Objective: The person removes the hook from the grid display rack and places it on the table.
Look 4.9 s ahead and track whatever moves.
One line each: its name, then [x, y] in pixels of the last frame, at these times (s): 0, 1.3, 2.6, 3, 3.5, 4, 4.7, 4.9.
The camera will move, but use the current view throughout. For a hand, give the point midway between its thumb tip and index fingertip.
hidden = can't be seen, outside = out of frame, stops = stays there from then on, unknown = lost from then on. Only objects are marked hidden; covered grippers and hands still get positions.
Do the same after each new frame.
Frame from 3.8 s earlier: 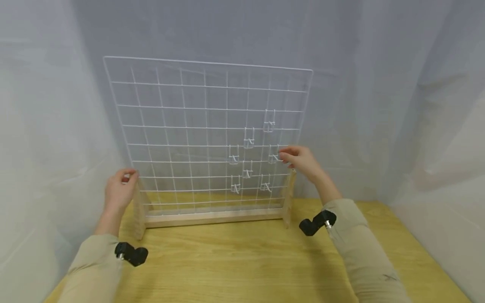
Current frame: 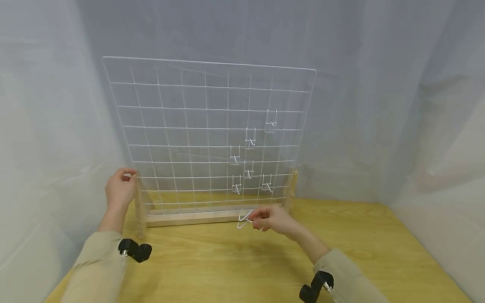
white metal hook: [246, 219] [220, 244] [216, 252] stops
right hand: [244, 220] [220, 242] [217, 251] [217, 252] [226, 243] [243, 232] [257, 212] [260, 206]

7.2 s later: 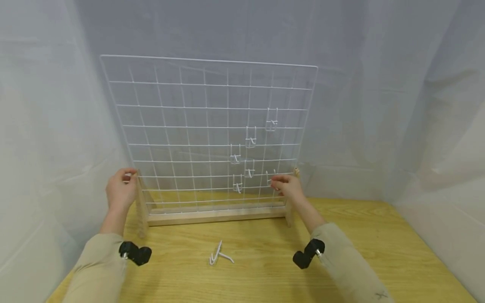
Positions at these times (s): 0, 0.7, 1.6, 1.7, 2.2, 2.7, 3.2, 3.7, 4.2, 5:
white metal hook: [271, 180] [266, 190] [250, 226] [249, 230] [244, 244] [241, 248] stops
right hand: [265, 179] [263, 193] [249, 227] [247, 231] [242, 243] [239, 247] [240, 247] [243, 237] [249, 217] [251, 191]

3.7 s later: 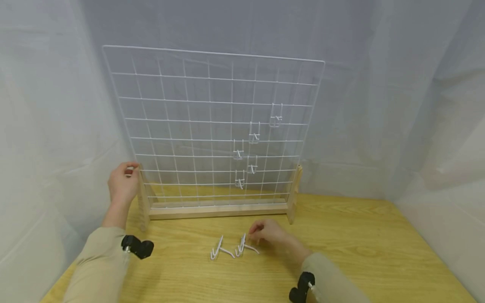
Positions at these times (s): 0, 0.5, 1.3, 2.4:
right hand: [244, 233] [250, 214] [253, 187] [245, 166]

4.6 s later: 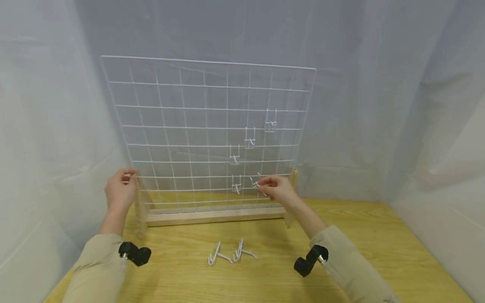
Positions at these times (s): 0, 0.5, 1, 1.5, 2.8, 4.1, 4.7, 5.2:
white metal hook: [258, 182] [260, 190] [263, 198] [264, 212] [267, 240] [264, 247] stops
right hand: [252, 185] [257, 192] [261, 201] [263, 214] [264, 240] [262, 245] [263, 246] [265, 239]

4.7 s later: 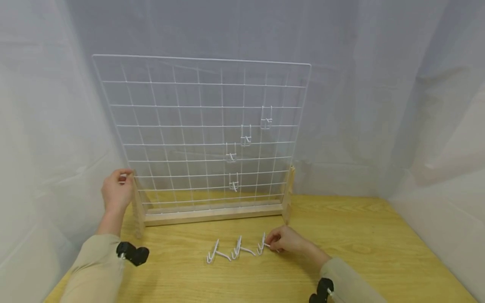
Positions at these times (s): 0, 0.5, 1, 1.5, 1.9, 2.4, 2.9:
right hand: [261, 243] [264, 236] [257, 221] [252, 208] [246, 200] [237, 187] [227, 183]

